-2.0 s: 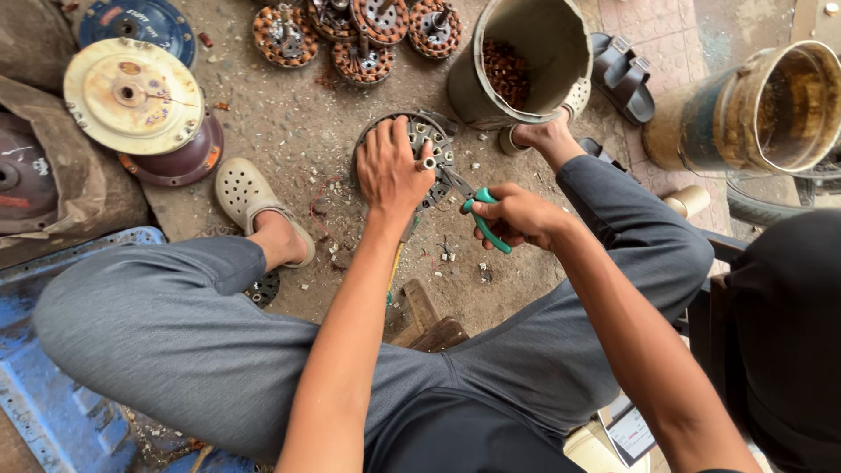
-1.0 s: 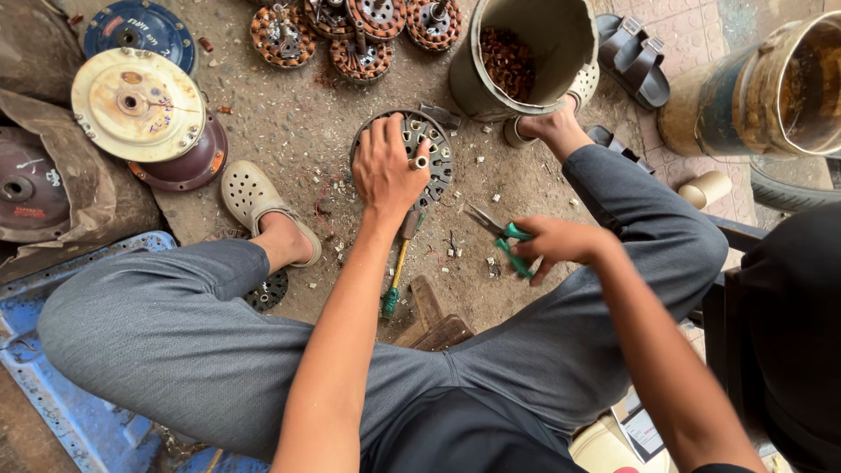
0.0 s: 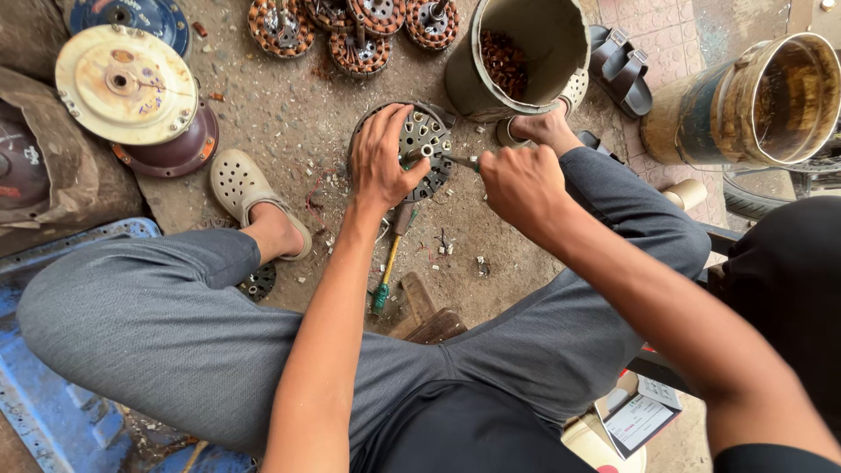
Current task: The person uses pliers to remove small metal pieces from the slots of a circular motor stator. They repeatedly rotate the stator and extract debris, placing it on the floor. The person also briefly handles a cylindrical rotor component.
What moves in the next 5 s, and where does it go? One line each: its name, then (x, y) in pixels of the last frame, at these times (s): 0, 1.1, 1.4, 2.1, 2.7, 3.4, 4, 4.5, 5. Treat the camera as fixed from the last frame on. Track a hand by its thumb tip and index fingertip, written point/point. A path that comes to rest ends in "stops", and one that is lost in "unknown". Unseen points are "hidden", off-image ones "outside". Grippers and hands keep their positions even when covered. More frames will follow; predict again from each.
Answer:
green-handled pliers: (478, 164) (543, 145) (498, 198) (504, 209) (475, 194) (468, 191) (483, 192) (490, 160) (484, 158)
slotted grey motor stator with shaft: (407, 152) (407, 151) (404, 127) (422, 130) (421, 138) (412, 136) (414, 137) (414, 141) (409, 142)
left hand: (424, 161)/(405, 107) (396, 136)/(405, 113) (414, 149)/(418, 122) (425, 124)/(426, 107) (421, 185)/(422, 100) (431, 186)/(414, 113) (413, 181)/(415, 118) (410, 180)/(416, 119) (409, 178)/(418, 125)
right hand: (492, 166)/(505, 179) (509, 169)/(515, 145) (488, 223)/(502, 194) (488, 231)/(487, 200) (489, 230)/(471, 174) (487, 205)/(478, 168) (486, 217)/(484, 175) (513, 172)/(501, 131) (515, 165)/(498, 134)

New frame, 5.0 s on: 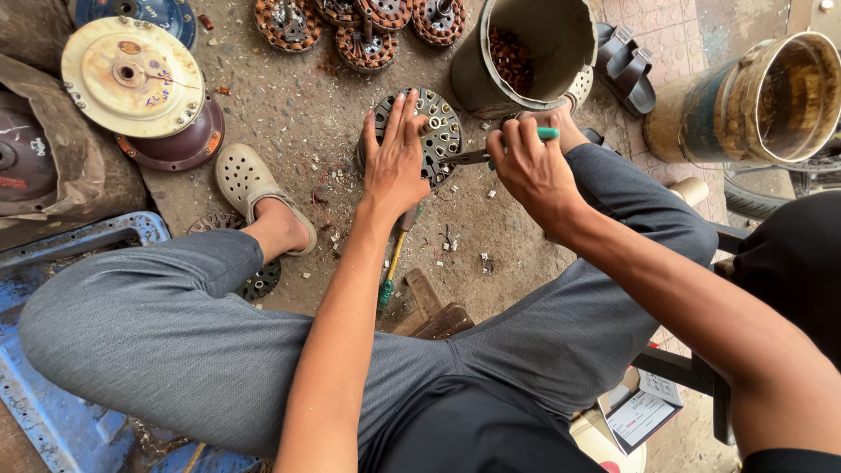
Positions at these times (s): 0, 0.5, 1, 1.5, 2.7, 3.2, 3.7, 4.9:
green-handled pliers: (489, 154) (490, 163) (503, 169) (497, 160) (506, 164) (495, 155) (491, 149) (505, 181)
right hand: (520, 162)/(504, 129) (516, 163)/(521, 155) (511, 181)/(512, 146) (517, 161)/(513, 141) (513, 173)/(515, 144) (507, 156)/(504, 129) (516, 144)/(517, 132) (513, 194)/(513, 164)

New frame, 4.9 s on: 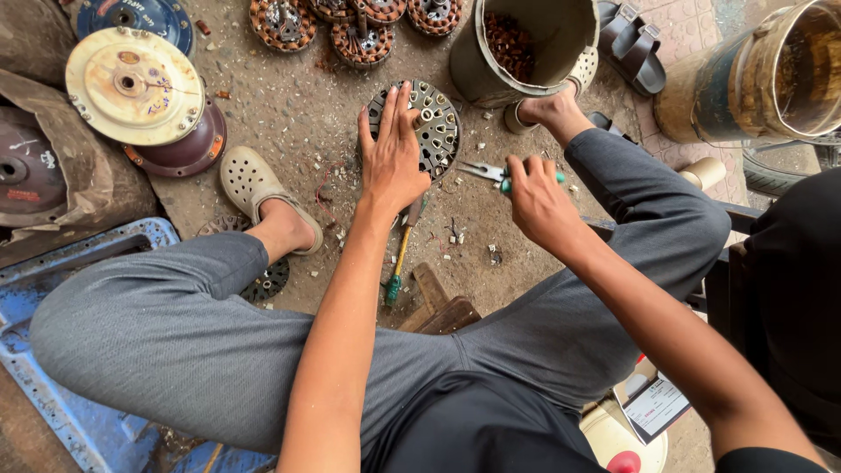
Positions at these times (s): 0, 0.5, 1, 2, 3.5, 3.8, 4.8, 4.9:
green-handled pliers: (505, 176) (490, 157) (487, 156) (476, 179) (472, 189) (464, 200) (453, 201) (453, 204)
left hand: (409, 173)/(409, 110) (412, 170)/(413, 110) (412, 170)/(413, 110) (433, 127)/(415, 107) (429, 113)/(419, 76) (430, 112)/(417, 78) stops
right hand: (513, 189)/(512, 158) (508, 162)/(502, 136) (513, 158)/(509, 139) (476, 185)/(464, 164) (475, 180)/(449, 171) (461, 183)/(446, 168) stops

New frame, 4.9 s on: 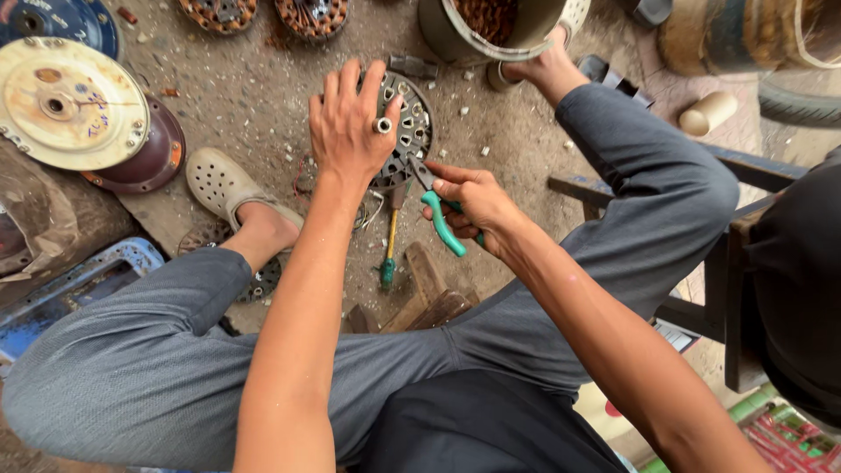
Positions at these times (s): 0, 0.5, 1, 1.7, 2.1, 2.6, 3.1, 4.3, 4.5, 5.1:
green-handled pliers: (435, 198) (434, 204) (437, 193) (437, 154) (429, 153) (425, 143) (415, 141) (450, 184) (454, 188) (448, 143)
right hand: (439, 183)/(424, 162) (439, 197)/(429, 172) (436, 195)/(423, 151) (410, 160)/(425, 141) (408, 156)/(426, 148) (407, 155)/(421, 147) (403, 158)/(427, 150) (447, 214)/(427, 182) (459, 229)/(438, 183) (467, 163)/(451, 114)

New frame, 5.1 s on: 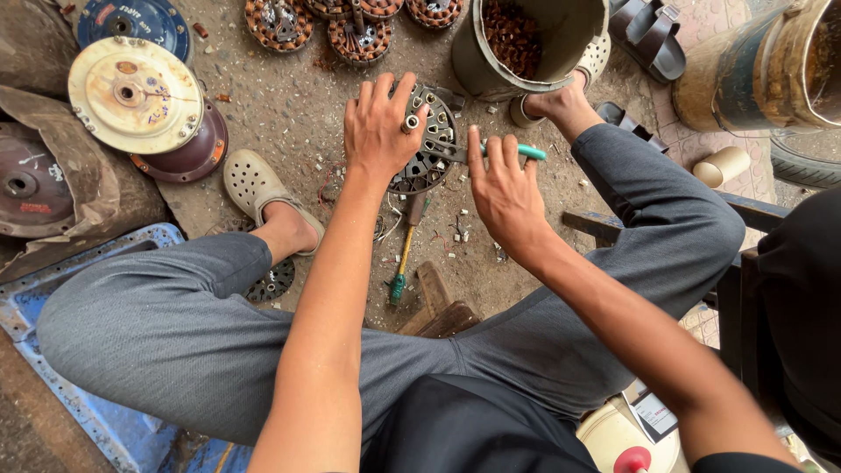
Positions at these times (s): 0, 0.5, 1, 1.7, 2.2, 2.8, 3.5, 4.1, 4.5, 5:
green-handled pliers: (473, 154) (470, 160) (490, 180) (482, 150) (476, 157) (465, 145) (472, 158) (468, 169) (465, 166) (468, 199)
left hand: (422, 109)/(407, 76) (419, 109)/(404, 78) (418, 111)/(404, 81) (418, 110)/(404, 80) (419, 115)/(407, 86) (417, 120)/(411, 90) (426, 129)/(395, 91) (388, 108)/(366, 102) (393, 108)/(372, 104) (396, 107)/(373, 103)
right hand: (489, 173)/(478, 127) (486, 169)/(469, 128) (481, 196)/(489, 158) (502, 162)/(470, 120) (487, 166)/(455, 131) (486, 142)/(468, 127) (513, 174)/(460, 144) (510, 185)/(448, 148) (488, 186)/(440, 150) (487, 226)/(454, 181)

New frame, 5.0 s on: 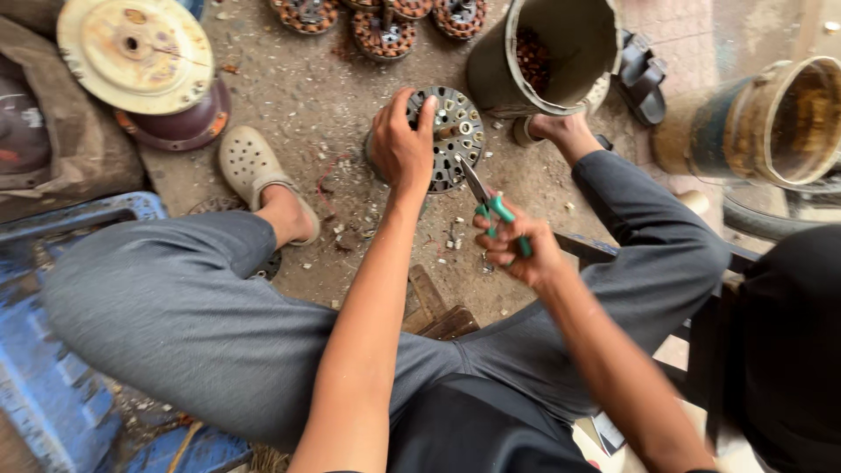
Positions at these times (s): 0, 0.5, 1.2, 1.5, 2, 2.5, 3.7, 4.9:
green-handled pliers: (491, 208) (507, 249) (517, 177) (518, 163) (510, 150) (523, 161) (482, 202) (480, 172)
left hand: (432, 101)/(408, 92) (429, 98)/(407, 89) (430, 93)/(406, 83) (430, 95)/(406, 85) (430, 97)/(406, 90) (429, 99)/(404, 93) (400, 120)/(365, 120) (445, 101)/(403, 77)
right hand: (509, 239)/(478, 188) (529, 297)/(491, 242) (524, 190)/(531, 144) (537, 171)/(525, 131) (534, 148)/(532, 130) (523, 174)/(531, 176) (483, 238)/(483, 176) (499, 201)/(476, 149)

